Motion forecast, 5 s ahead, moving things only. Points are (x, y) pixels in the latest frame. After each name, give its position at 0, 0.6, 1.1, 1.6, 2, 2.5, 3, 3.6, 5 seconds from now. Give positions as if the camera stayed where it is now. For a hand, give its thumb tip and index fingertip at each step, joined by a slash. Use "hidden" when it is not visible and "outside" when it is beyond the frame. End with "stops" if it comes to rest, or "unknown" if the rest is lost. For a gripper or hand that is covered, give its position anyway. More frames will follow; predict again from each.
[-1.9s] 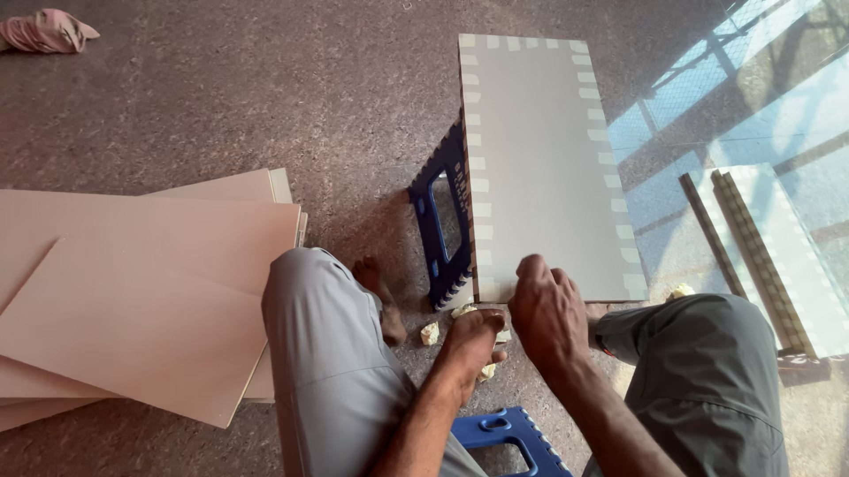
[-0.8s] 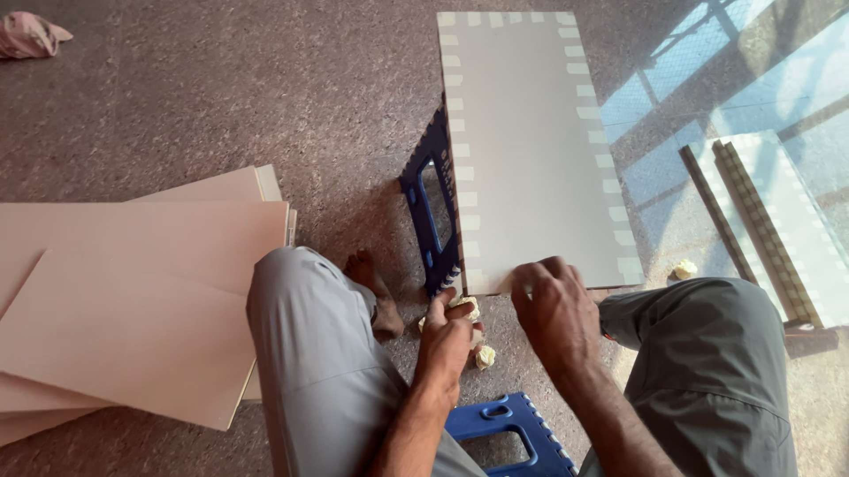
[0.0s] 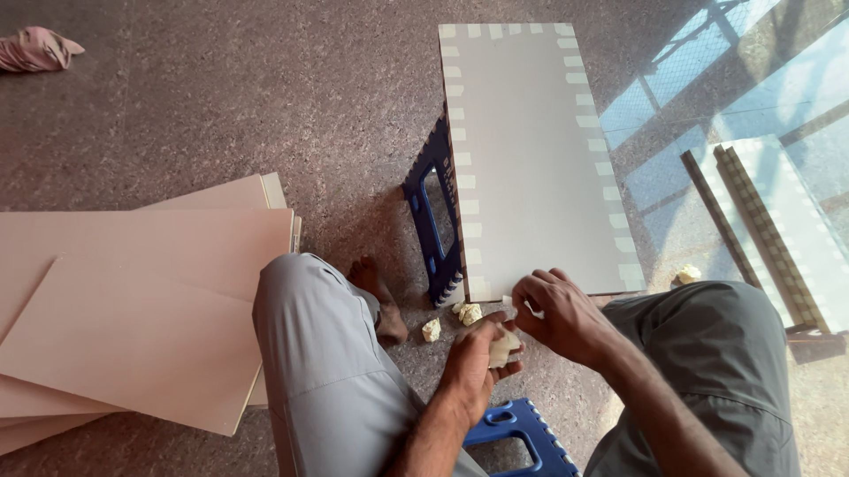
crumpled wad of masking tape: (501, 348) (482, 337) (467, 327) (467, 327) (455, 309) (455, 308) (467, 318) hidden (476, 335)
left hand: (496, 325)/(512, 323) (497, 303)/(499, 309) (460, 317)/(460, 284) (461, 311)/(472, 288) (454, 311)/(454, 293) (448, 298)/(457, 294) (469, 299)/(468, 282) (471, 297)/(473, 294) (467, 294)/(483, 303)
right hand: (514, 313)/(526, 311) (511, 302)/(508, 287) (498, 293)/(485, 285) (495, 295)/(480, 283) (490, 280)/(483, 275) (482, 289)/(469, 264) (463, 278)/(457, 270) (477, 306)/(465, 255) (484, 293)/(485, 288)

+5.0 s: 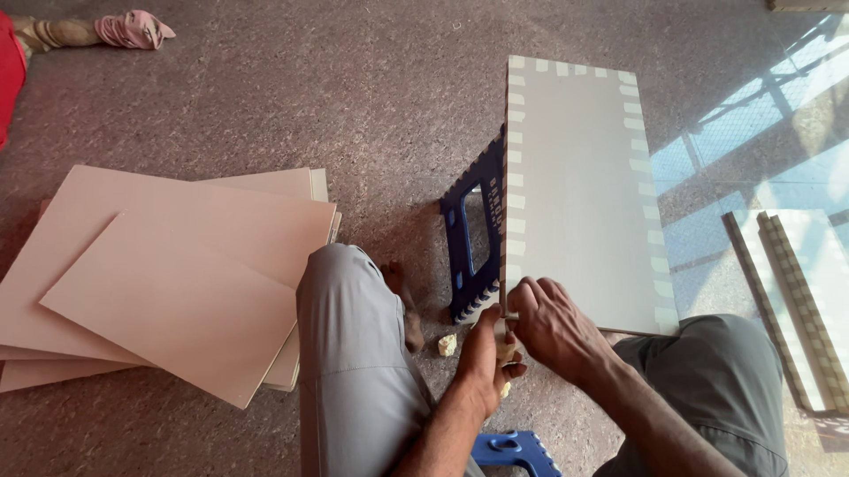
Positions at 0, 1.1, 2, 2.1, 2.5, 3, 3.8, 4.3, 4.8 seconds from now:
crumpled wad of masking tape: (504, 352) hidden (538, 367) (539, 368) (538, 367) (540, 368) hidden hidden hidden
left hand: (502, 309)/(514, 322) (489, 335)/(484, 324) (566, 316)/(556, 334) (566, 315)/(556, 335) (567, 313)/(564, 336) (568, 314)/(563, 336) (583, 340)/(569, 323) (550, 344)/(539, 364) (559, 347)/(561, 343)
right hand: (519, 312)/(520, 307) (588, 341)/(586, 330) (593, 330)/(595, 328) (595, 333)/(598, 330) (592, 336)/(594, 330) (596, 335)/(595, 331) (594, 346)/(571, 349) (553, 364)/(540, 364) (590, 347)/(644, 299)

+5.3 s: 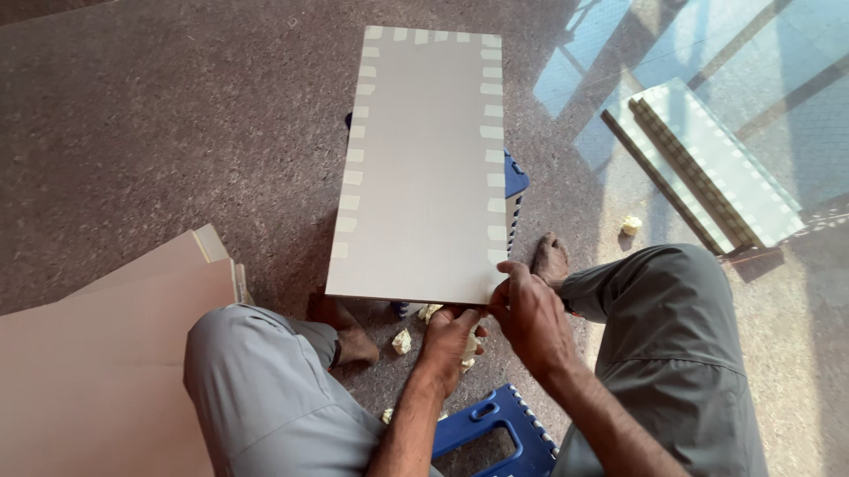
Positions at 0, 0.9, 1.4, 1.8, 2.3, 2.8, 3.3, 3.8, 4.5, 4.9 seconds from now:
crumpled wad of masking tape: (471, 344) (484, 344) (484, 333) (484, 325) (484, 316) (502, 331) (506, 324) (509, 317) (501, 326) (501, 333)
left hand: (486, 304)/(489, 306) (494, 304)/(499, 311) (515, 312)/(508, 321) (488, 300)/(486, 297) (490, 324)/(476, 305) (507, 317)/(510, 319) (497, 303)/(497, 329) (516, 311)/(521, 311) (502, 318)/(510, 304) (514, 310)/(516, 302)
right hand: (494, 302)/(505, 264) (510, 303)/(516, 301) (527, 352)/(521, 336) (495, 304)/(526, 236) (504, 290)/(518, 254) (518, 284)/(525, 257) (527, 270)/(526, 269) (522, 356)/(519, 335) (507, 292)/(517, 248) (509, 290)/(521, 268)

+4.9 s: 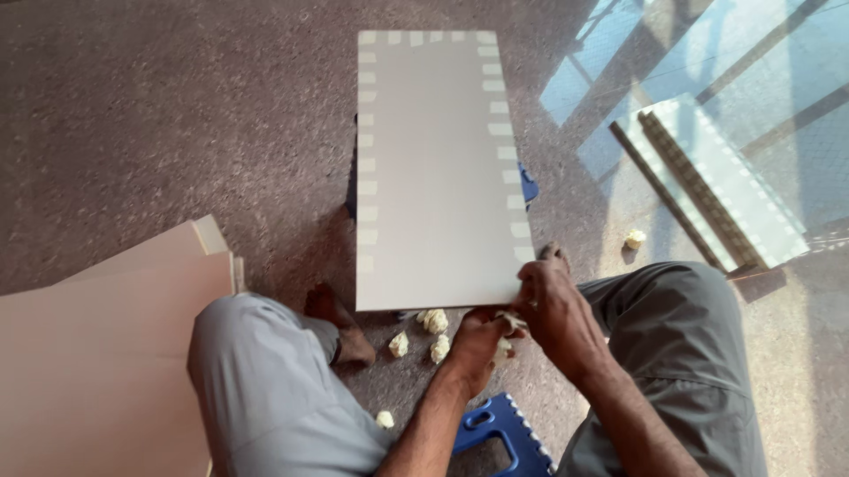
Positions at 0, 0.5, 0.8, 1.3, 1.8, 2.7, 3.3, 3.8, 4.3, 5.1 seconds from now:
crumpled wad of masking tape: (504, 344) (507, 350) (501, 350) (507, 369) (466, 352) (480, 375) (486, 367) (486, 359) (486, 349) hidden
left hand: (518, 322)/(521, 313) (511, 337)/(520, 318) (516, 326)/(517, 325) (520, 333)/(533, 323) (466, 328)/(472, 316) (490, 353)/(498, 328) (485, 337)/(496, 328) (471, 325)/(496, 287) (461, 295)/(467, 261) (348, 284)/(348, 270)
right hand: (515, 301)/(527, 279) (524, 293)/(529, 274) (534, 314)/(548, 302) (529, 330)/(528, 322) (540, 297)/(521, 291) (534, 307)/(504, 335) (526, 319)/(511, 327) (484, 363)/(471, 320) (509, 356)/(490, 306) (480, 296)/(460, 311)

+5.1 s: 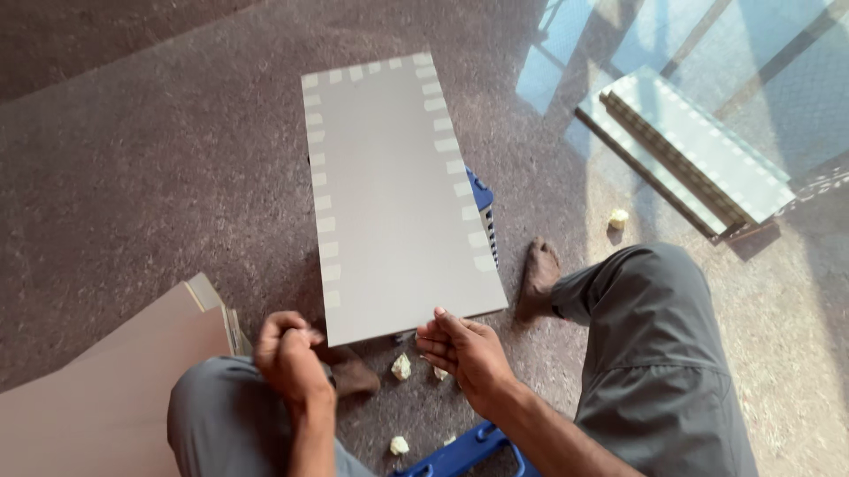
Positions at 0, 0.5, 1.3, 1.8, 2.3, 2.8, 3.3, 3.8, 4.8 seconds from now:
grey panel with taped edges: (393, 191) (401, 199) (406, 212) (395, 211) (395, 201) (378, 177) (382, 195) (415, 221) (395, 223)
crumpled wad of masking tape: hidden hidden hidden (428, 304) (402, 285) hidden hidden hidden hidden
left hand: (314, 324)/(311, 311) (380, 310)/(386, 336) (377, 266)/(381, 281) (412, 262)/(432, 274) (398, 245)/(406, 253) (362, 243)/(368, 253) (350, 259)/(367, 280) (312, 291)/(313, 296) (266, 344)/(227, 352)
right hand: (444, 311)/(428, 330) (477, 311)/(482, 314) (480, 336)/(474, 286) (518, 276)/(524, 275) (492, 228)/(498, 228) (465, 174)/(459, 190) (473, 219)/(483, 224) (500, 266)/(501, 277) (525, 292)/(543, 232)

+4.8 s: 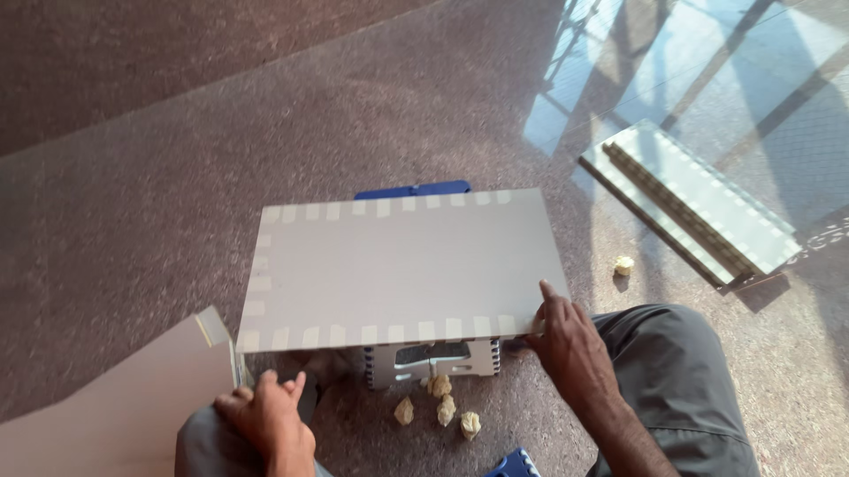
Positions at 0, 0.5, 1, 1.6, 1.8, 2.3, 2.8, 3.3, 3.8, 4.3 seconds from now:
crumpled wad of masking tape: hidden (409, 393) (422, 389) (438, 384) hidden hidden hidden (511, 398) (498, 405) (501, 404)
left hand: (273, 383)/(234, 390) (409, 352)/(413, 357) (409, 339)/(429, 349) (422, 340)/(448, 345) (467, 339)/(481, 349) (466, 343)/(481, 347) (532, 351)/(521, 351) (524, 390)/(521, 388) (519, 396)/(517, 390) (518, 387)/(522, 381)
right hand: (527, 340)/(545, 282) (528, 338)/(546, 287) (546, 331)/(545, 293) (550, 326)/(552, 305) (539, 334)/(535, 312) (537, 395)/(525, 382) (552, 388)/(546, 373) (566, 356)/(575, 343) (543, 395)/(545, 353) (532, 379)/(549, 345)

